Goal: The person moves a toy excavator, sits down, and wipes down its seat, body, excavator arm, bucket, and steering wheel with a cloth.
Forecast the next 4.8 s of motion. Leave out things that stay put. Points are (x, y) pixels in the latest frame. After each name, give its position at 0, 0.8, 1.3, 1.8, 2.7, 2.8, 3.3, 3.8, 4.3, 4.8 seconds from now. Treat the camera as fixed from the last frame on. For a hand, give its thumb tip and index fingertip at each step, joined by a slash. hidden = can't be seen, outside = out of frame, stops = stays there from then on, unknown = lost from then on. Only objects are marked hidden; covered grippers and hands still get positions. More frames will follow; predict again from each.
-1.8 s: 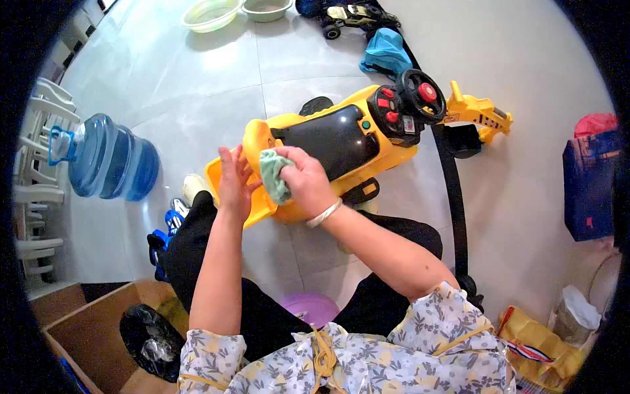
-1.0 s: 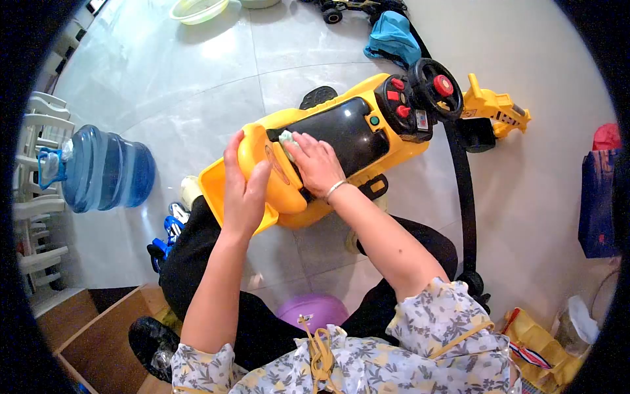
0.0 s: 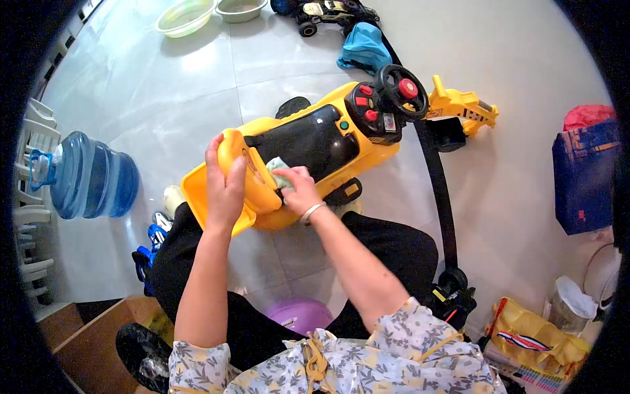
yellow ride-on toy excavator: (335, 138) (339, 131) (337, 130) (335, 122) (334, 127) (335, 127) (339, 132) (344, 132) (364, 130) (348, 124)
light green cloth: (279, 170) (346, 161) (298, 148) (361, 83) (370, 103) (372, 111) (371, 113) (368, 110) (369, 115) (365, 110)
left hand: (238, 158)/(224, 134) (239, 159)/(225, 135) (239, 159)/(226, 135) (238, 160)/(224, 132) (235, 156)/(223, 132) (235, 157)/(223, 131) (245, 158)/(224, 131) (228, 157)/(211, 125) (229, 143)/(198, 125) (317, 177)/(310, 143)
right hand: (287, 190)/(278, 171) (338, 168)/(349, 160) (304, 157)/(303, 147) (361, 93)/(364, 86) (376, 117)/(379, 114) (381, 121)/(382, 117) (377, 128)/(382, 118) (373, 123)/(379, 117) (373, 119)/(377, 112) (374, 110)/(375, 96)

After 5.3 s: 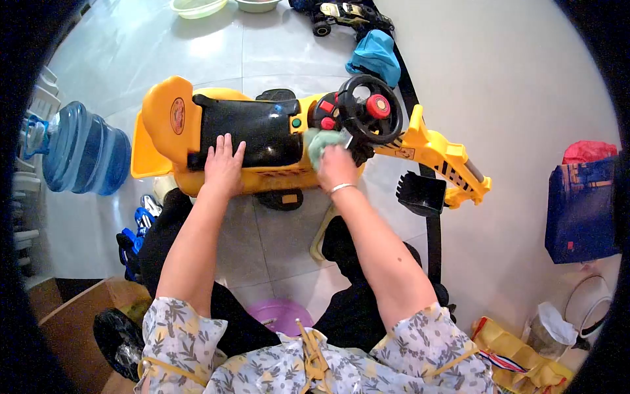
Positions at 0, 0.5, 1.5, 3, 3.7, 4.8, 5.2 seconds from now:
yellow ride-on toy excavator: (293, 136) (291, 139) (288, 140) (285, 140) (291, 133) (292, 150) (292, 150)
light green cloth: (323, 144) (317, 149) (286, 182) (261, 183) (259, 138) (342, 218) (375, 228)
left hand: (233, 175)/(240, 144) (229, 174)/(236, 147) (223, 179)/(238, 149) (221, 179)/(241, 149) (220, 166)/(229, 141) (241, 200)/(246, 171) (233, 269)/(226, 235)
right hand: (323, 160)/(327, 156) (327, 147)/(338, 137) (289, 182)/(303, 181) (264, 186)/(272, 177) (260, 145)/(270, 134) (358, 224)/(345, 214) (387, 228)/(381, 215)

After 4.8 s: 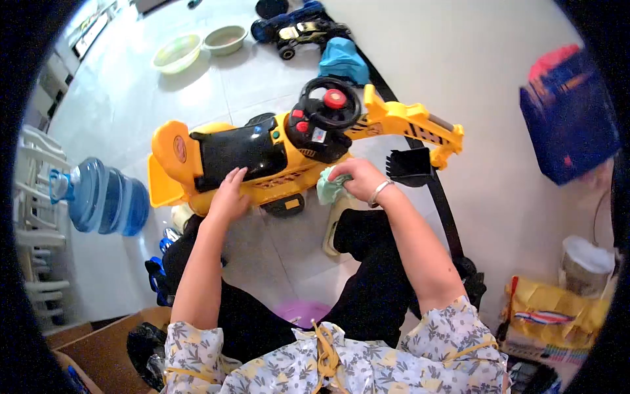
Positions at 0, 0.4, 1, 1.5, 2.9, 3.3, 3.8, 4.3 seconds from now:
yellow ride-on toy excavator: (282, 150) (282, 150) (282, 150) (274, 141) (275, 147) (287, 135) (309, 118) (319, 113)
light green cloth: (330, 184) (361, 182) (373, 157) (409, 138) (460, 147) (449, 169) (439, 172) (421, 180)
left hand: (244, 194)/(243, 169) (241, 243)/(231, 213) (276, 224)/(256, 186) (327, 115)/(319, 121) (314, 105)/(301, 103) (320, 96)/(306, 91) (323, 74)/(310, 72) (380, 105)/(358, 106)
right hand: (346, 185)/(332, 180) (372, 180)/(361, 169) (388, 161)/(389, 144) (417, 142)/(424, 133) (471, 133)/(465, 122) (458, 152)/(450, 150) (440, 159)/(432, 160) (419, 157)/(412, 160)

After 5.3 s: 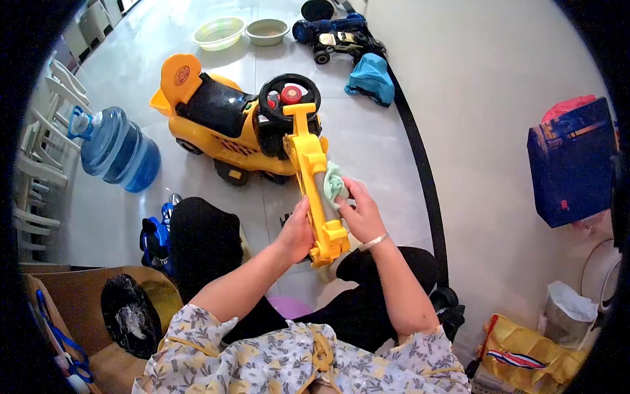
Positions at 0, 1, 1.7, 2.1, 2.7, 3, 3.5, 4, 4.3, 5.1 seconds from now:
yellow ride-on toy excavator: (256, 130) (248, 129) (246, 127) (248, 127) (246, 121) (247, 120) (244, 121) (242, 122) (250, 131) (264, 145)
light green cloth: (334, 184) (323, 213) (312, 201) (325, 194) (291, 127) (291, 116) (292, 148) (305, 151) (323, 172) (359, 199)
left hand: (308, 197)/(325, 197) (298, 193)/(327, 196) (298, 188)/(326, 187) (316, 194)/(316, 189) (318, 201)/(313, 194) (318, 204)/(313, 197) (318, 203)/(311, 196) (311, 200)/(309, 195) (297, 190)/(306, 190) (332, 226)/(339, 208)
right hand: (338, 199)/(340, 180) (336, 228)/(326, 211) (322, 208)/(314, 194) (330, 200)/(326, 183) (302, 127)/(301, 114) (304, 126)/(295, 112) (309, 153)/(295, 146) (326, 149)/(312, 149) (321, 183)/(318, 165) (356, 212)/(362, 194)

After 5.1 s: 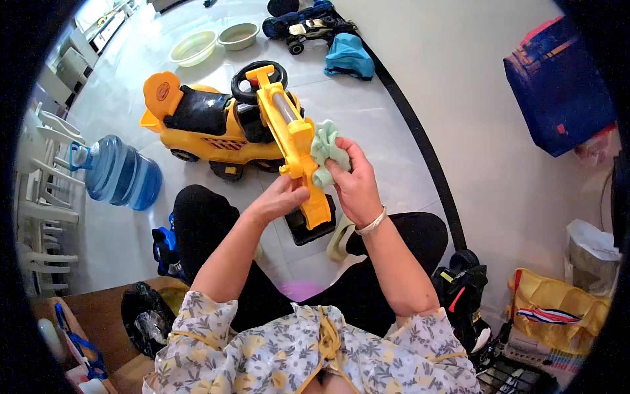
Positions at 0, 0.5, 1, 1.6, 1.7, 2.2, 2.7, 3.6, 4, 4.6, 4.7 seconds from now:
yellow ride-on toy excavator: (234, 123) (230, 124) (236, 123) (247, 124) (249, 123) (242, 117) (258, 108) (269, 98) (264, 101) (247, 104) (252, 101)
light green cloth: (328, 151) (317, 207) (339, 225) (343, 213) (344, 223) (381, 207) (409, 172) (398, 227) (453, 157) (407, 176) (408, 196)
left hand: (311, 185)/(318, 170) (303, 165)/(318, 165) (300, 164)/(318, 161) (319, 170)/(318, 165) (320, 156)/(319, 153) (330, 185)/(330, 168) (332, 154)/(352, 162) (329, 118)/(362, 124) (339, 116)/(374, 114) (344, 113)/(369, 106) (347, 113)/(372, 108)
right hand: (327, 163)/(330, 146) (329, 232)/(321, 216) (342, 214)/(336, 214) (345, 216)/(345, 210) (341, 223)/(338, 220) (384, 205)/(365, 202) (418, 179)/(414, 175) (373, 248)/(391, 241) (455, 166)/(463, 158) (364, 223)/(357, 210) (368, 234)/(365, 224)

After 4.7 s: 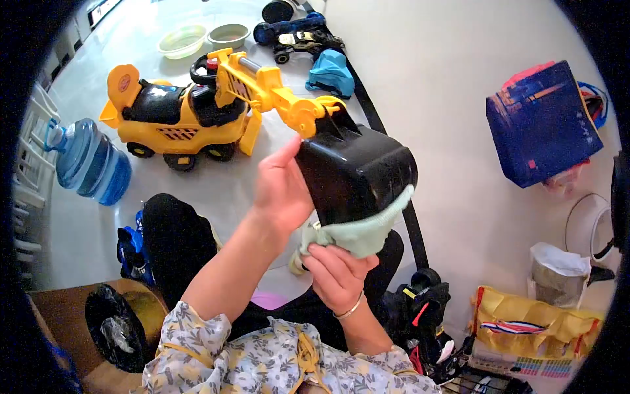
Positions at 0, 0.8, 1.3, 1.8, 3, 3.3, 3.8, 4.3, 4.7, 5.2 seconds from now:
yellow ride-on toy excavator: (190, 113) (206, 119) (189, 117) (188, 115) (187, 118) (189, 119) (197, 123) stops
light green cloth: (362, 231) (336, 264) (322, 233) hidden (249, 196) (243, 204) (252, 216) (242, 196) (248, 199) hidden
left hand: (298, 133)/(331, 126) (274, 158)/(309, 156) (254, 217)/(274, 217) (256, 226)/(248, 206) (242, 226)/(259, 237) (243, 215)/(255, 217) (239, 208)/(242, 213) (235, 203)/(237, 207) (239, 205)/(241, 212) (238, 206)/(242, 213)
right hand: (313, 268)/(310, 259) (331, 252)/(340, 228) (310, 242)/(304, 234) (293, 227)/(286, 221) (256, 181)/(257, 178) (248, 193)/(246, 194) (258, 217)/(255, 220) (249, 211)/(246, 210) (256, 191)/(252, 190) (253, 215)/(250, 212)

